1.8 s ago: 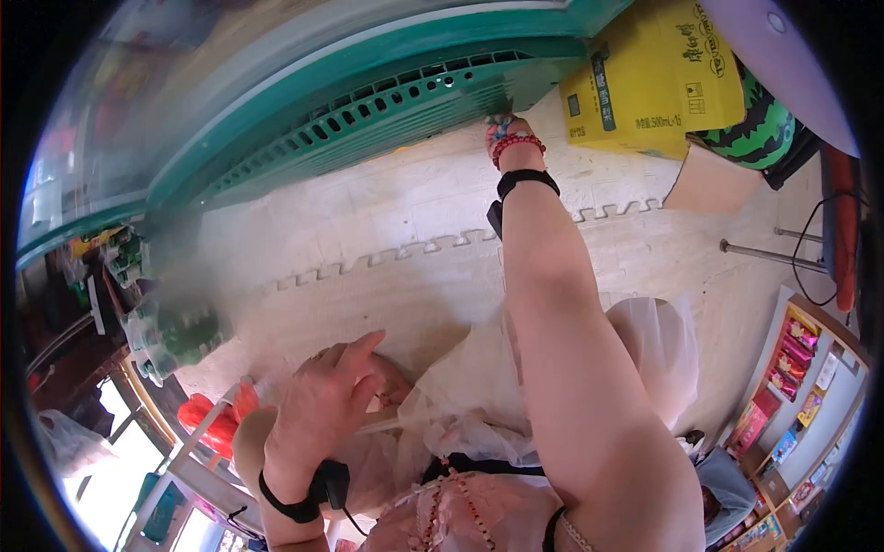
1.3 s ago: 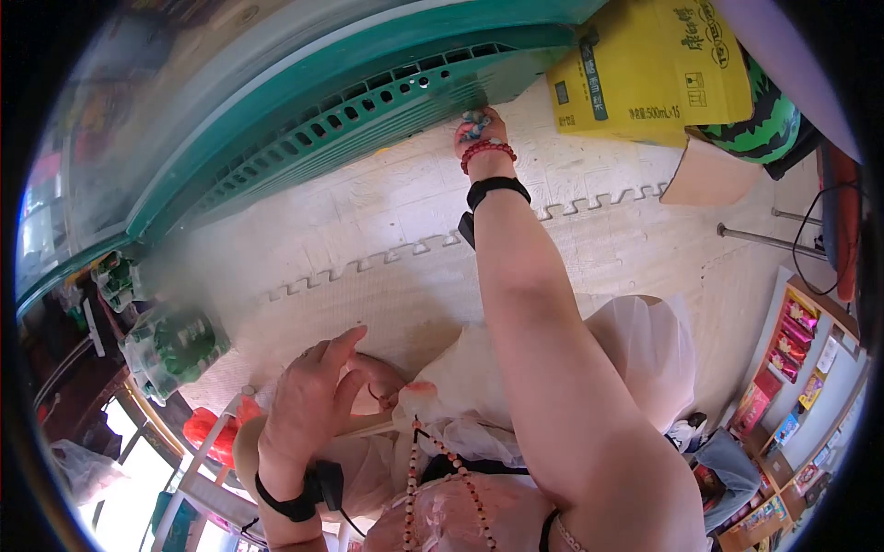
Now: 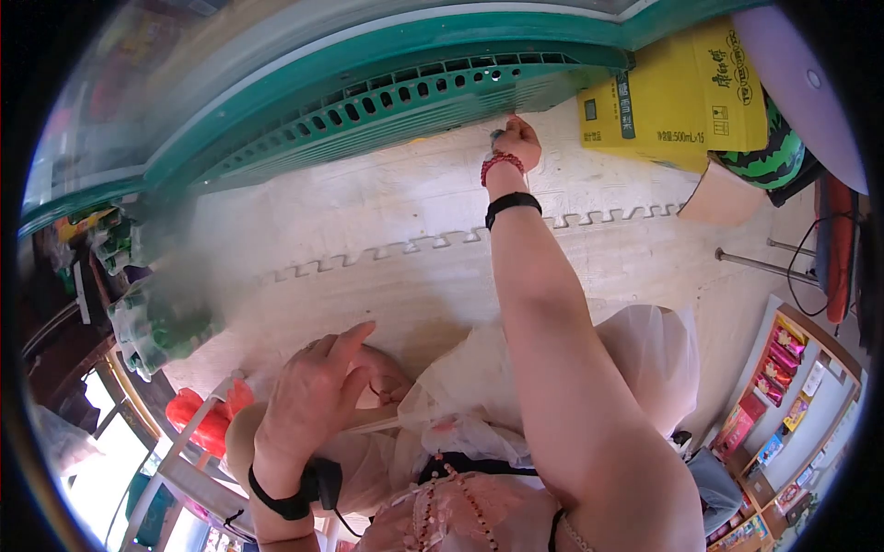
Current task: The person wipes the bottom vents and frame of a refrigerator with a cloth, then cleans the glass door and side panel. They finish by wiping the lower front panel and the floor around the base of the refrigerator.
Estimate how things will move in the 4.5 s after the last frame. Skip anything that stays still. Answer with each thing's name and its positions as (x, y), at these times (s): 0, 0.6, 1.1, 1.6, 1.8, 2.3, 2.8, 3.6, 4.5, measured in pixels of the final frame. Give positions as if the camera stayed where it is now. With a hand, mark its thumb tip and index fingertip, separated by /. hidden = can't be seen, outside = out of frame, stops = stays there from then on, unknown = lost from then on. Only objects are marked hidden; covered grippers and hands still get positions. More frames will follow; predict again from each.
blue-gray patterned cloth: (497, 135) (485, 141) (482, 143) (495, 137) (480, 144) (509, 130) (503, 136) (502, 134) (498, 131)
right hand: (512, 122)/(510, 119) (499, 124)/(497, 121) (494, 126)/(491, 122) (509, 123)/(506, 119) (499, 125)/(496, 122) (517, 111)/(512, 114) (509, 114)/(503, 117) stops

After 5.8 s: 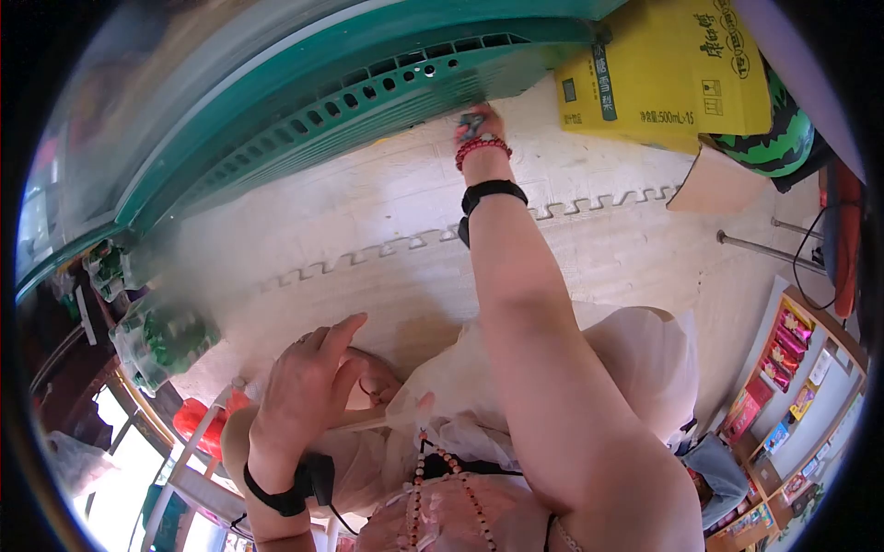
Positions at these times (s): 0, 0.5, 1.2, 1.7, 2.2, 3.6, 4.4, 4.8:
blue-gray patterned cloth: (472, 124) (481, 114) (415, 138) (420, 135) (419, 135) (447, 122) (478, 118) (474, 120)
left hand: (353, 363)/(358, 321) (348, 380)/(350, 336) (352, 364)/(358, 318) (355, 356)/(359, 312) (360, 358)/(367, 312) (371, 374)/(379, 327) (368, 371)/(370, 327) (380, 355)/(390, 310)
right hand: (467, 110)/(471, 112) (483, 109)/(489, 107) (440, 132)/(437, 128) (428, 140)/(434, 131) (433, 133)/(437, 126) (467, 115)/(483, 101) (491, 112)/(481, 108) (489, 116)/(479, 114)

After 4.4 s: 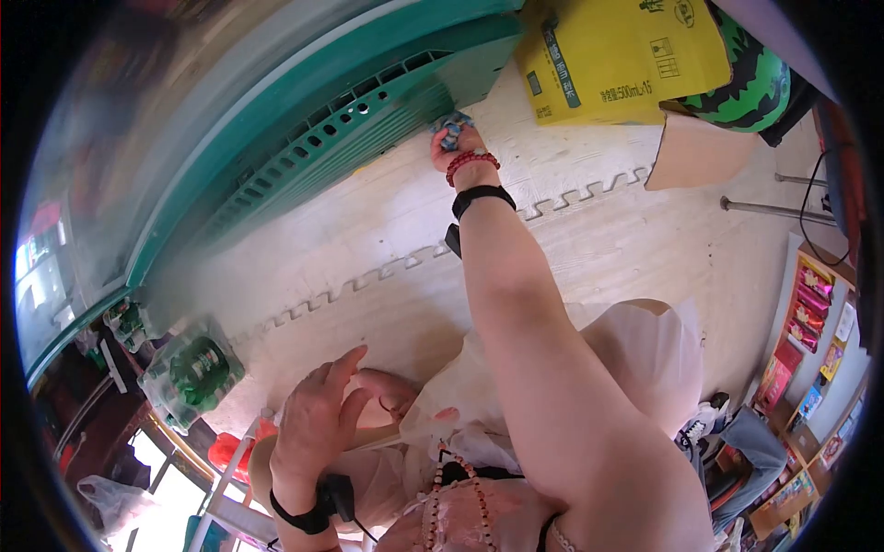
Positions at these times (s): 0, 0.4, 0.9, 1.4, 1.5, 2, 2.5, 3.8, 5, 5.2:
blue-gray patterned cloth: (450, 128) (448, 131) (447, 129) (442, 130) (424, 144) (446, 124) (381, 164) (429, 147) (402, 162) (399, 162)
left hand: (365, 393)/(360, 353) (375, 377)/(377, 335) (391, 372)/(394, 330) (395, 381)/(395, 341) (390, 381)/(389, 341) (374, 379)/(374, 338) (368, 388)/(365, 348) (346, 425)/(339, 385) (341, 420)/(336, 382) (349, 406)/(346, 367)
right hand: (463, 120)/(452, 118) (462, 124)/(452, 124) (464, 122)/(455, 123) (455, 129)/(453, 128) (439, 135)/(436, 135) (450, 121)/(449, 125) (400, 150)/(397, 149) (433, 129)/(420, 131) (414, 139)/(405, 142) (412, 141)/(402, 143)

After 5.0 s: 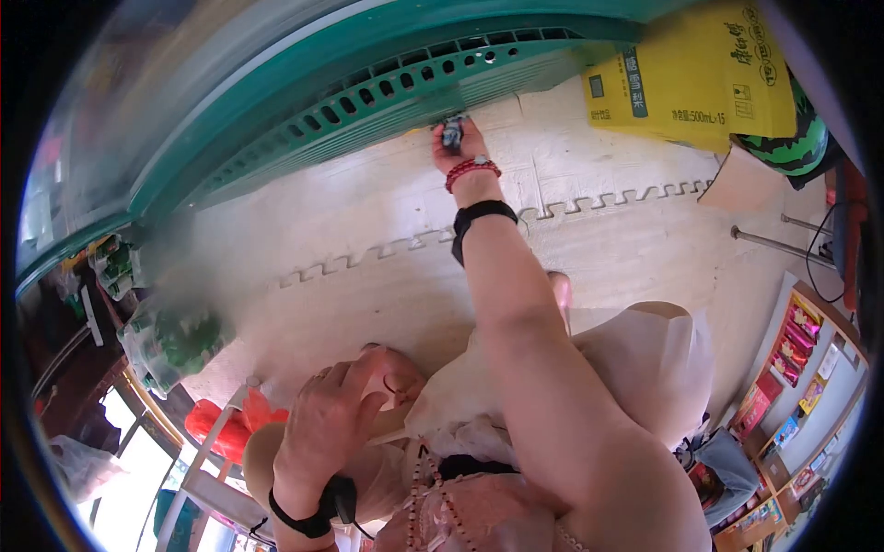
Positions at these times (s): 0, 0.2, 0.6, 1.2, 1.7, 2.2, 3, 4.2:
blue-gray patterned cloth: (452, 134) (450, 133) (446, 132) (452, 133) (485, 152) (456, 122) (445, 124) (520, 105)
left hand: (377, 397)/(378, 353) (390, 381)/(394, 336) (391, 378)/(396, 330) (371, 386)/(373, 342) (414, 374)/(427, 329) (470, 417)/(489, 362) (413, 388)/(434, 341) unknown
right hand: (469, 114)/(459, 114) (467, 115)/(457, 114) (463, 117)/(457, 119) (459, 121)/(457, 120) (494, 161)/(495, 150) (453, 122)/(463, 110) (476, 114)/(491, 99) (535, 99)/(528, 101)

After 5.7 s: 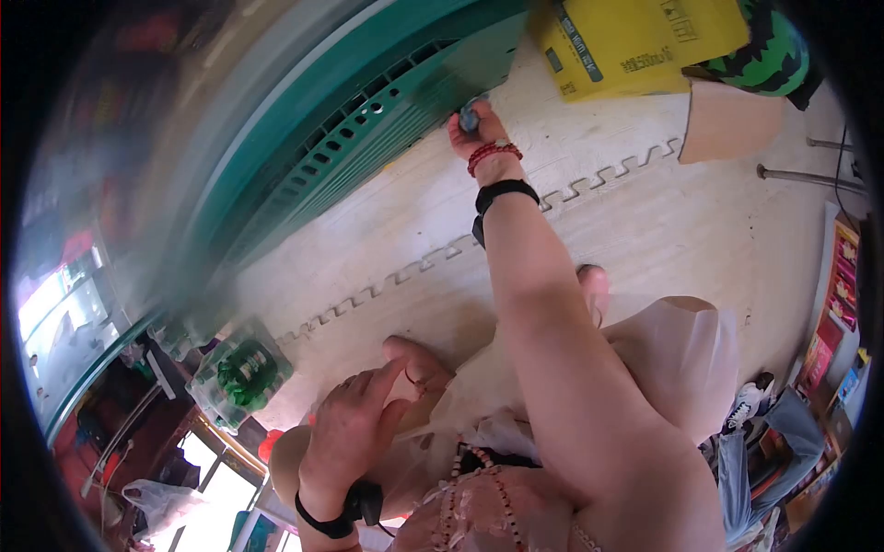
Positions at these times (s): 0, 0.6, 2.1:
blue-gray patterned cloth: (468, 119) (449, 131) (420, 159)
left hand: (402, 404)/(404, 359) (419, 393)/(426, 346) (409, 400)/(411, 356)
right hand: (472, 100)/(469, 102) (456, 115)/(449, 121) (433, 137)/(428, 142)

